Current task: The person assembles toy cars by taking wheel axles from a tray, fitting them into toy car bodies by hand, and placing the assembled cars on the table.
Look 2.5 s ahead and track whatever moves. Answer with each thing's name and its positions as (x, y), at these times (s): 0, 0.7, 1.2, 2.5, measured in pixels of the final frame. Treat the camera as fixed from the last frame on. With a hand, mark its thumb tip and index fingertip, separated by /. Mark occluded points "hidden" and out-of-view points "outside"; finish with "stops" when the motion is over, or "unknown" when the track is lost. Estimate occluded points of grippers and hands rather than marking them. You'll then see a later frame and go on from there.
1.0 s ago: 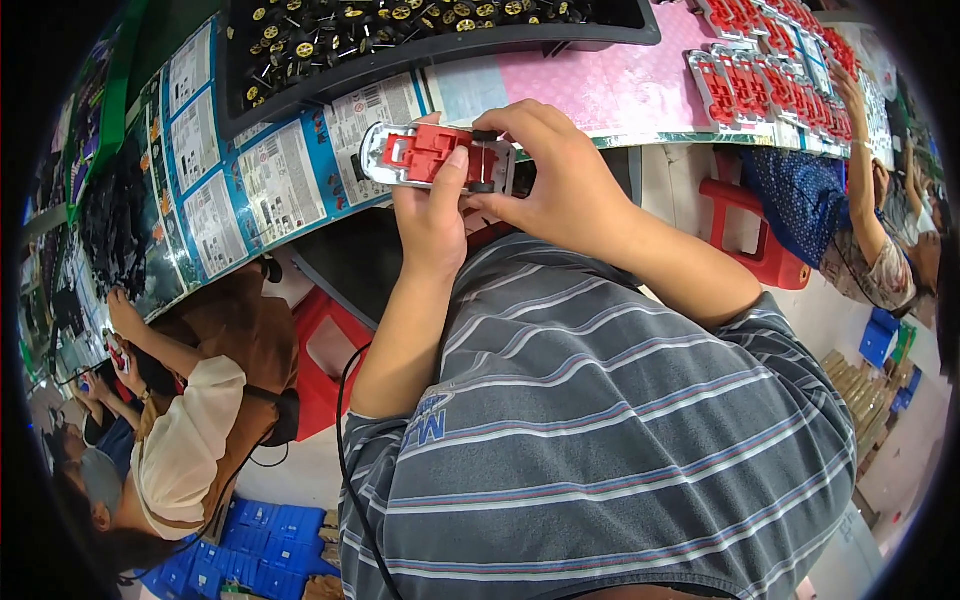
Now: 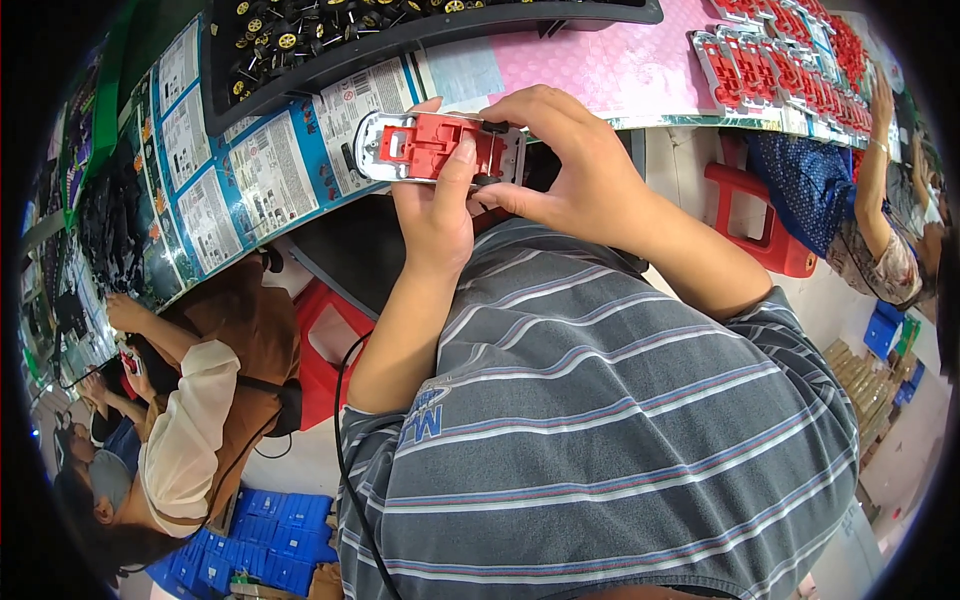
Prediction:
axle with black wheels: hidden hidden outside (688, 6)
left hand: (462, 147)/(437, 105) (451, 150)/(432, 106) (444, 153)/(429, 113) (435, 130)/(424, 96)
right hand: (497, 196)/(489, 118) (501, 214)/(486, 128) (549, 166)/(557, 107) (673, 38)/(682, 25)

